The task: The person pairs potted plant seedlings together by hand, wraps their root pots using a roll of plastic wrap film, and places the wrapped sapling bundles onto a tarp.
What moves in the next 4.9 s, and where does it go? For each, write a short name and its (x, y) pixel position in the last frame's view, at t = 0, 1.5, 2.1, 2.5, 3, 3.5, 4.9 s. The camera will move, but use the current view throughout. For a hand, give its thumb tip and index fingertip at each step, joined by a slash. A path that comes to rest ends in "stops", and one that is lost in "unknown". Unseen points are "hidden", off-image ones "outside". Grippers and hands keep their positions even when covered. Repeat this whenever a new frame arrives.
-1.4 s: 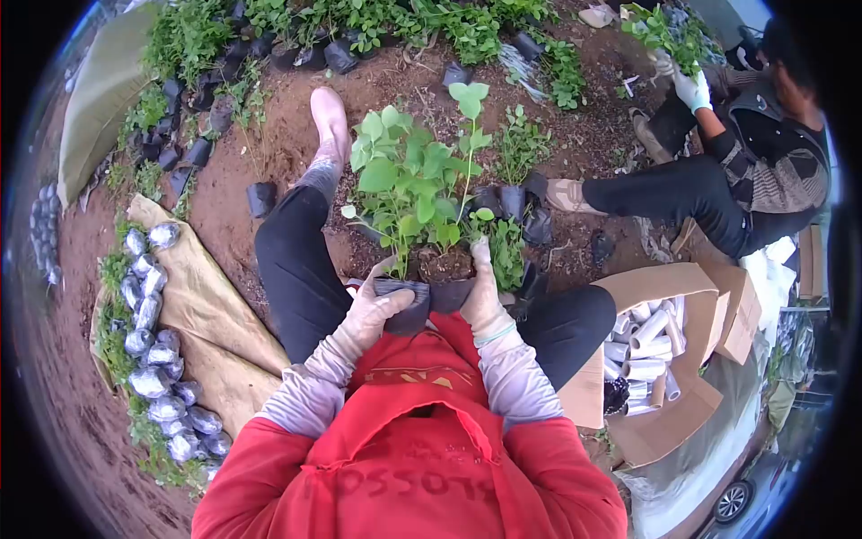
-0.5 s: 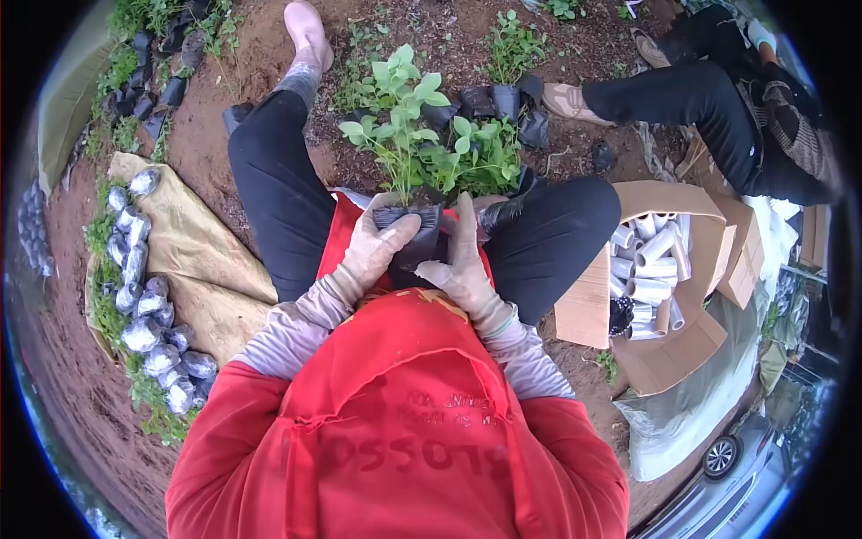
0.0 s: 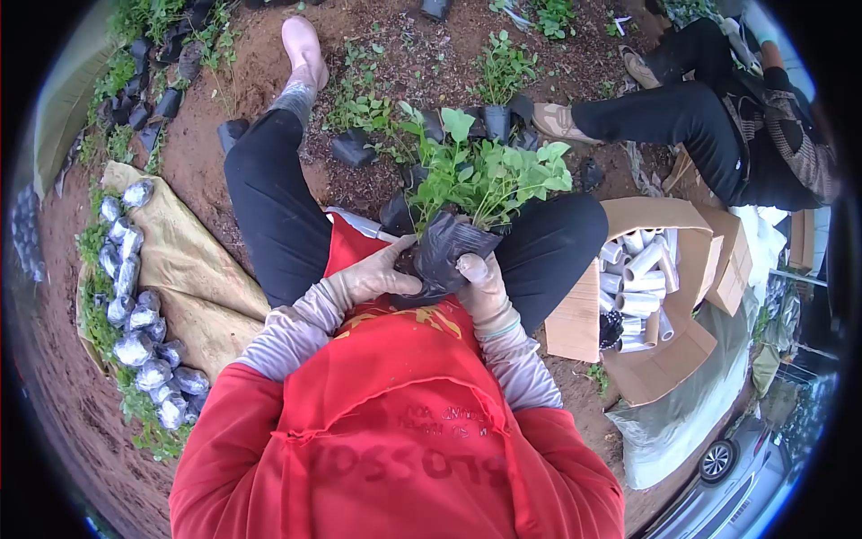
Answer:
pair of leafy seedlings in black pots: (442, 259) (424, 270) (385, 125) (304, 77) (319, 50) (314, 78) (443, 99)
plastic wrap roll on a stick: (356, 222) (356, 222) (356, 222) (345, 222) (353, 198) (462, 47) (527, 47)
left hand: (415, 282)/(419, 241) (422, 279)/(422, 235) (386, 109)/(394, 100) (299, 54)/(290, 56) (305, 40)/(312, 46) (304, 62)/(310, 50) (457, 70)/(447, 61)
right hand: (463, 260)/(457, 221) (422, 253)/(450, 234) (446, 67)/(420, 55) (378, 234)/(370, 220) (376, 222)/(375, 197) (461, 108)/(486, 80) (486, 139)/(505, 119)

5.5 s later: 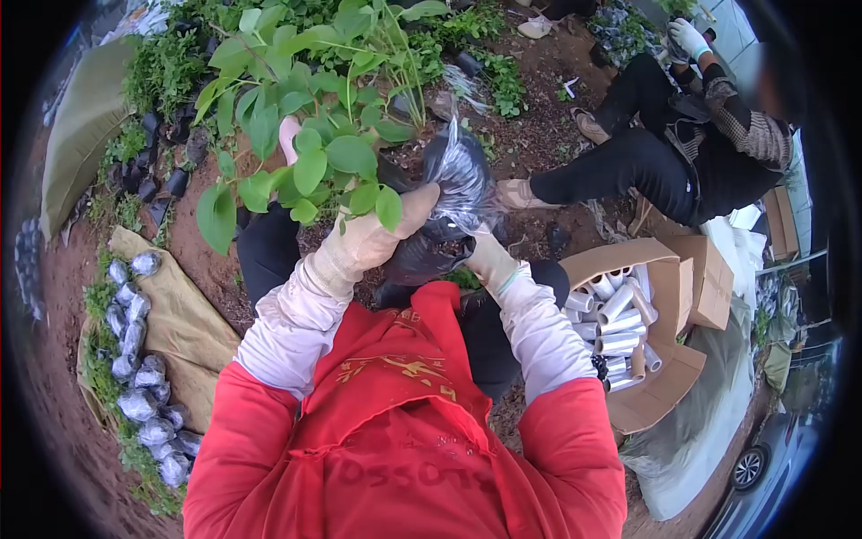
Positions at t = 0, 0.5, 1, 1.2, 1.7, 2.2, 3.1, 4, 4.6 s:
pair of leafy seedlings in black pots: (438, 202) (408, 216) (416, 208) (417, 212) (424, 232) (404, 236) (404, 207) (432, 185) (451, 182)
plastic wrap roll on a stick: (468, 142) (485, 131) (417, 271) (434, 279) (471, 167) (430, 210) (503, 179) (419, 275) hidden
left hand: (419, 200)/(423, 182) (384, 196)/(398, 179) (404, 174)/(404, 164) (407, 191)/(414, 181) (407, 218)/(419, 205) (381, 176)/(412, 157) (346, 170)/(372, 151) (378, 117)/(437, 112) (393, 113)/(425, 112)
right hand: (434, 236)/(439, 219) (497, 190)/(491, 184) (468, 283)/(466, 262) (485, 289)/(485, 257) (427, 254)/(402, 235) (443, 248)/(464, 194) (460, 236)/(454, 209) (456, 333)/(446, 247) (472, 231)/(478, 224)

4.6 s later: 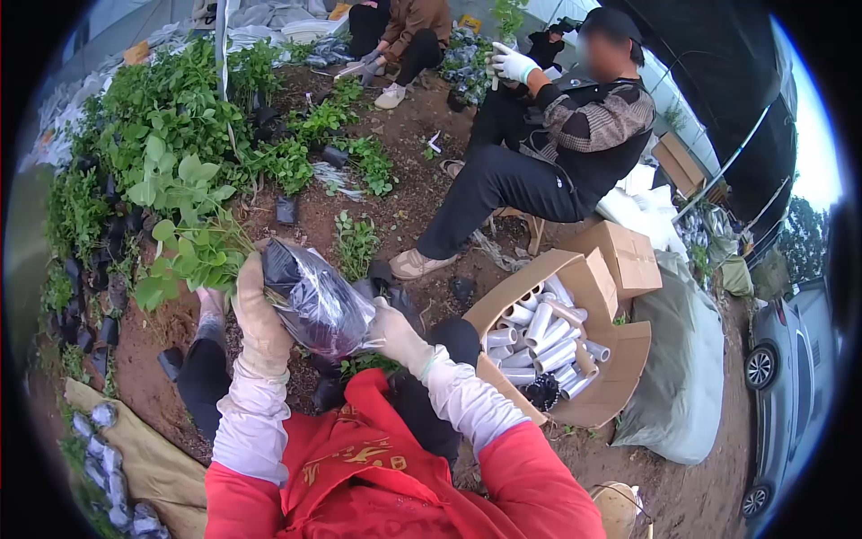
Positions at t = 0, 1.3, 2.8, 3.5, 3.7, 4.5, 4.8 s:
pair of leafy seedlings in black pots: (312, 299) (293, 323) (261, 308) (239, 306) (236, 316) (264, 304) (293, 337)
plastic wrap roll on a stick: hidden (345, 261) (320, 301) (328, 266) (329, 279) (308, 307) (335, 295)
left hand: (251, 259)/(277, 247) (252, 295)/(274, 270) (233, 315)/(221, 281) (244, 310)/(207, 274) (219, 322)/(237, 255) (282, 297)/(247, 288) (306, 330)/(267, 314)
right hand: (364, 321)/(368, 313) (354, 309)/(331, 308) (321, 355)/(326, 312) (331, 314)/(337, 299) (332, 315)/(317, 291) (321, 343)/(316, 324) (344, 302)/(330, 290)

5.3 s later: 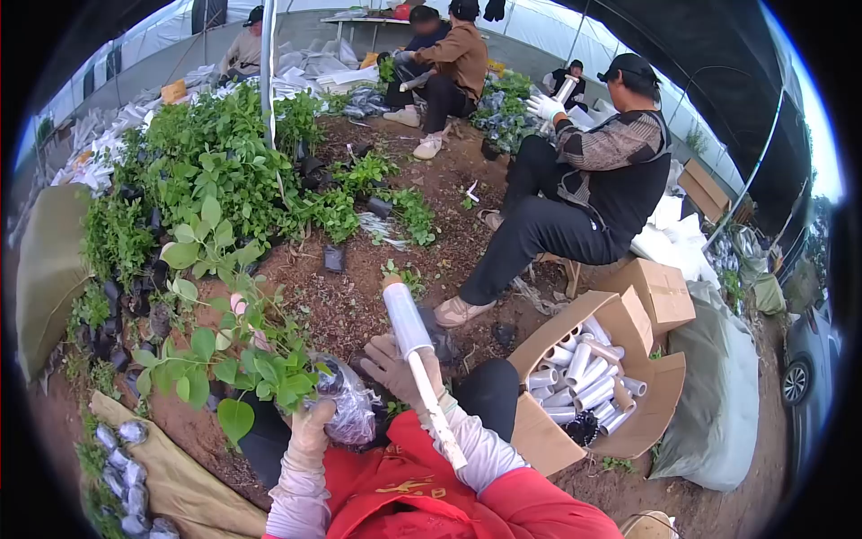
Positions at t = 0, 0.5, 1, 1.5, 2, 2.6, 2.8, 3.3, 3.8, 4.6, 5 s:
pair of leafy seedlings in black pots: (339, 402) (264, 394) outside outside hidden hidden hidden hidden hidden hidden hidden
plastic wrap roll on a stick: (407, 321) (318, 356) (290, 383) (307, 382) (316, 330) (333, 351) (350, 336) (348, 359) (350, 343) (382, 358) (396, 349)
left hand: (329, 405)/(315, 373) (292, 400)/(269, 376) outside (153, 492)/(147, 493) (311, 351)/(321, 323) (326, 361)/(334, 364) (330, 357)/(337, 366) (327, 390)/(334, 392) (315, 373)/(324, 375) (288, 354)/(293, 349) (202, 231)/(207, 221)
right hand: (420, 342)/(390, 339) (323, 408)/(313, 368) (298, 409)/(292, 406) (315, 404)/(310, 405) (352, 355)/(335, 363) (363, 382)/(349, 382) (378, 364)/(357, 364) (371, 388)/(362, 379) (367, 373)/(357, 374) (394, 391)/(392, 400) (408, 383)/(407, 393)

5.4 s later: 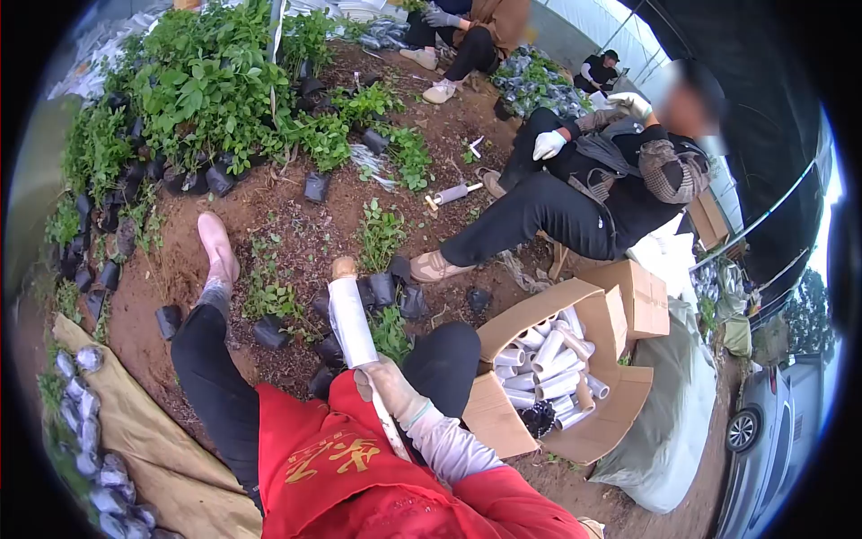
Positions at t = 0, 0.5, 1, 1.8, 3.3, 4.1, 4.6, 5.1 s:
plastic wrap roll on a stick: (352, 322) (343, 331) (332, 329) (337, 292) (280, 370) stops
tall seedling in black pot: (364, 292) (364, 292) (364, 292) hidden (329, 305) (300, 312) (292, 314) (282, 353)
short bushy seedling in black pot: (382, 288) (382, 288) (382, 288) (382, 288) (382, 288) (382, 288) (352, 286) (323, 347)
right hand: (360, 364)/(355, 365) (362, 378)/(358, 379) (353, 380)/(347, 377) (347, 345)/(342, 347) (327, 297)/(341, 303) (322, 303)/(315, 281) (353, 277)/(359, 283) (324, 348)/(336, 306)

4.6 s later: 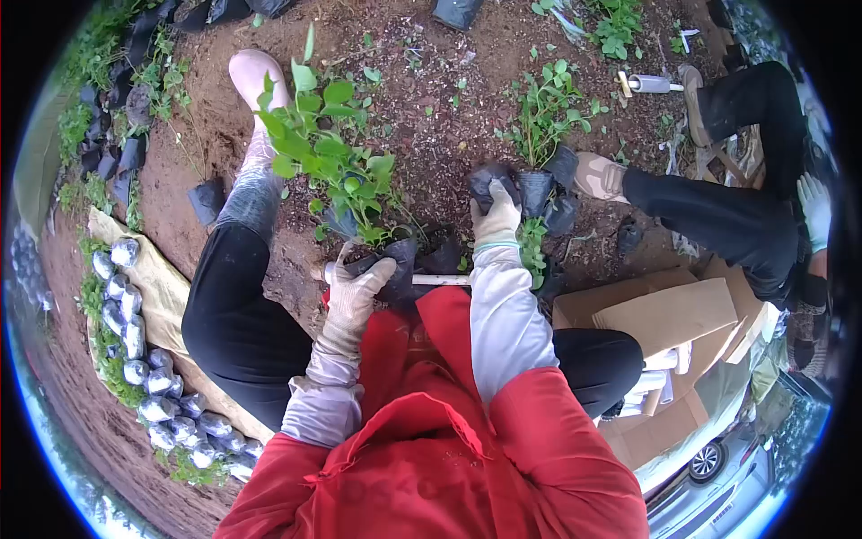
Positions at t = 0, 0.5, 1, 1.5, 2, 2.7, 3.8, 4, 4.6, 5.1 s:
tall seedling in black pot: (387, 269) (367, 403) (378, 317) (408, 262) (404, 270) (379, 386) (411, 467) (433, 457) (452, 450) (450, 432)
short bushy seedling in black pot: (492, 186) (436, 373) (457, 267) (458, 216) (458, 216) (458, 216) (458, 216) (458, 216) hidden hidden
slender seedling in black pot: (562, 166) (562, 166) (562, 166) (557, 166) (643, 173) (436, 386) (423, 499) (423, 499) (418, 482) (423, 466)
left hand: (390, 265)/(377, 239) (373, 404)/(366, 365) (384, 315)/(383, 293) (416, 251)/(403, 227) (413, 266)/(396, 237) (388, 396)/(375, 354) (415, 480)/(422, 439) (433, 482)/(434, 429) (425, 454)/(442, 429) (438, 460)/(424, 399)
right hand: (499, 179)/(502, 183) (440, 409)/(481, 350) (444, 292)/(479, 260) (553, 188)/(560, 144) (650, 171)/(663, 156) (442, 412)/(458, 337) (446, 496)/(472, 440) (423, 478)/(457, 431) (458, 471)/(468, 431) (442, 449)/(454, 421)

